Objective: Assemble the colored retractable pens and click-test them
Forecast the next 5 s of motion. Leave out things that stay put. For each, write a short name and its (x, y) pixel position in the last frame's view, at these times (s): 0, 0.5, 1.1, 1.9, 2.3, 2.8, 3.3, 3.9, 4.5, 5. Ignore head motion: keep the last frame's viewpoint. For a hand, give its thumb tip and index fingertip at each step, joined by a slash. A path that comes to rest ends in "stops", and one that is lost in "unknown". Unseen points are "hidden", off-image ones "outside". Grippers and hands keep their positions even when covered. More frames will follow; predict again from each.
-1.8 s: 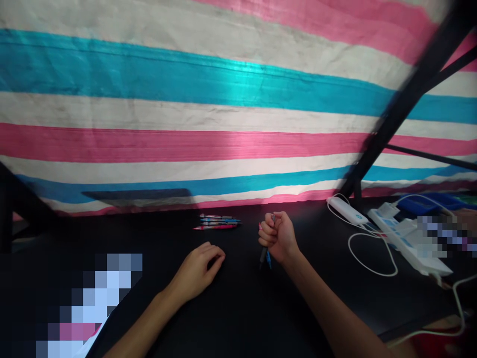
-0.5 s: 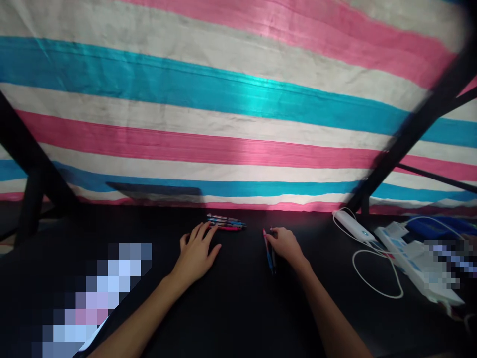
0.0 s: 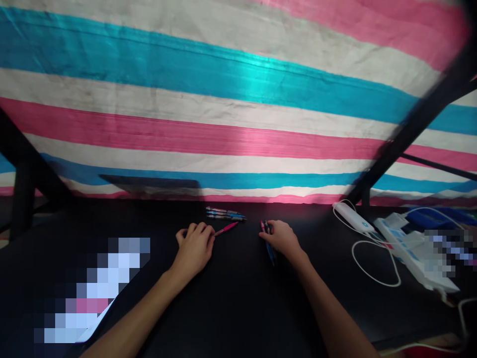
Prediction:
pink retractable pen: (222, 231) (230, 229) (239, 233) (230, 230) (233, 227) (236, 228) (235, 231) (235, 228) (230, 243) (225, 251)
left hand: (213, 237)/(216, 237) (218, 236)/(221, 237) (232, 250)/(231, 243) (222, 236)/(218, 231) (216, 233)/(213, 226) (215, 231)/(214, 232) (212, 232)/(212, 239) (215, 234)/(215, 230) (220, 242)/(218, 244) (217, 239)/(210, 252)
right hand: (262, 233)/(266, 229) (259, 227)/(261, 222) (239, 237)/(235, 234) (247, 229)/(243, 225) (247, 232)/(246, 222) (245, 233)/(243, 227) (247, 227)/(246, 240) (248, 228)/(248, 234) (234, 246)/(234, 250) (229, 252)/(227, 261)

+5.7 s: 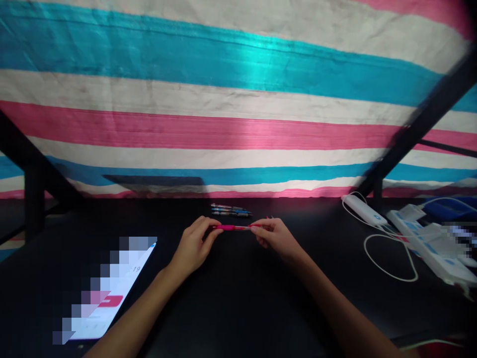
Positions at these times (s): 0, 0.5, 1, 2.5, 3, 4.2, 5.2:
pink retractable pen: (238, 228) (240, 226) (237, 223) (238, 224) (239, 222) (242, 218) (241, 226)
left hand: (219, 230)/(221, 228) (218, 229)/(219, 237) (219, 226)/(220, 224) (222, 228)/(222, 222) (221, 225)/(220, 220) (217, 223)/(216, 218) (227, 233)/(226, 227)
right hand: (252, 228)/(248, 231) (253, 227)/(249, 222) (256, 220)/(253, 223) (254, 227)/(255, 216) (259, 225)/(262, 210) (269, 216)/(280, 200) (255, 225)/(264, 212)

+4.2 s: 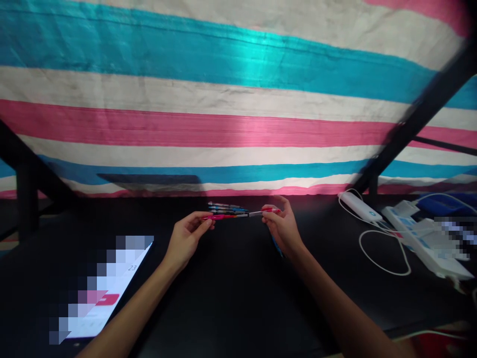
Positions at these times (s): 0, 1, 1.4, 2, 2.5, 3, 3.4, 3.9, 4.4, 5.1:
pink retractable pen: (238, 216) (237, 224) (235, 225) (234, 224) (233, 223) (233, 221) (233, 223) (230, 225) (233, 227) (242, 225)
left hand: (214, 221)/(213, 216) (223, 230)/(223, 225) (221, 229)/(220, 222) (220, 227)/(219, 221) (220, 227)/(218, 221) (219, 227)/(219, 220) (220, 227)/(219, 221) (209, 214)/(205, 238) (214, 226)/(211, 237) (223, 236)/(225, 239)
right hand: (265, 213)/(276, 198) (251, 222)/(261, 210) (251, 220)/(252, 215) (251, 221)/(251, 214) (251, 217)/(250, 233) (250, 222)/(250, 217) (248, 224)/(246, 223) (245, 232)/(244, 224) (248, 226)/(251, 232) (257, 215)/(263, 224)

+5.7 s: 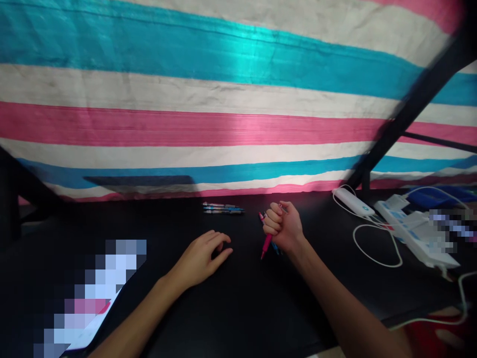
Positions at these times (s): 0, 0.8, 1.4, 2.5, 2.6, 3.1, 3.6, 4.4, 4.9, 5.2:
pink retractable pen: (271, 234) (277, 235) (279, 236) (286, 239) (284, 238) (273, 231) stops
black pen with gray grip: (224, 212) (224, 212) (224, 212) (224, 212) (224, 212) (227, 217) (227, 226) (233, 226) (236, 245) (225, 244)
left hand: (230, 250)/(231, 245) (230, 249)/(230, 251) (229, 249)/(230, 251) (219, 229)/(221, 214) (218, 229)/(221, 214) (216, 226)/(218, 215) (219, 231)/(224, 228) (222, 234)/(225, 225) (225, 243)/(229, 236) (218, 234)/(213, 241)
right hand: (278, 202)/(284, 216) (276, 204)/(280, 216) (275, 199)/(277, 216) (270, 215)/(272, 207) (269, 216)/(270, 210) (262, 216)/(263, 210) (246, 228)/(244, 226) (238, 227)/(236, 237) (232, 237)/(227, 254) (227, 241)/(230, 260)

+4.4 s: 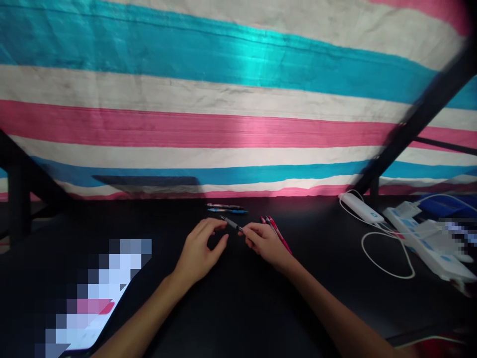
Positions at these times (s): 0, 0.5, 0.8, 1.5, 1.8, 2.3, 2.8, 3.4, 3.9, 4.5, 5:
black pen with gray grip: (238, 228) (241, 248) (230, 246) (237, 229) (233, 239) (229, 243) (234, 223) (236, 223) (235, 227) stops
left hand: (226, 236)/(230, 227) (230, 245)/(234, 238) (222, 235)/(218, 243) (224, 235)/(225, 230) (223, 240)/(221, 241) (212, 241)/(212, 246) (218, 231)/(218, 223) stops
right hand: (243, 229)/(240, 239) (238, 239)/(232, 257) (232, 243)/(235, 263) (248, 227)/(247, 234) (241, 235)/(242, 249) (232, 246)/(234, 254) (248, 229)/(245, 221) (253, 221)/(250, 218) (252, 222)/(250, 225) (253, 222)/(252, 221) (251, 225)/(252, 218)

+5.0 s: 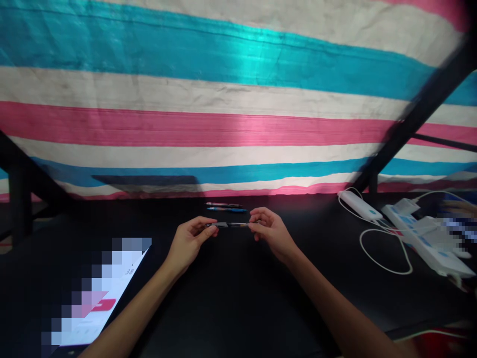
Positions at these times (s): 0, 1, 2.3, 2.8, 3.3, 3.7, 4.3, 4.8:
right hand: (250, 223)/(251, 216) (259, 216)/(264, 205) (258, 218)/(262, 206) (250, 224)/(255, 212) (250, 224)/(253, 218) (251, 218)/(251, 221) (251, 225)/(254, 216) (249, 222)/(248, 220)

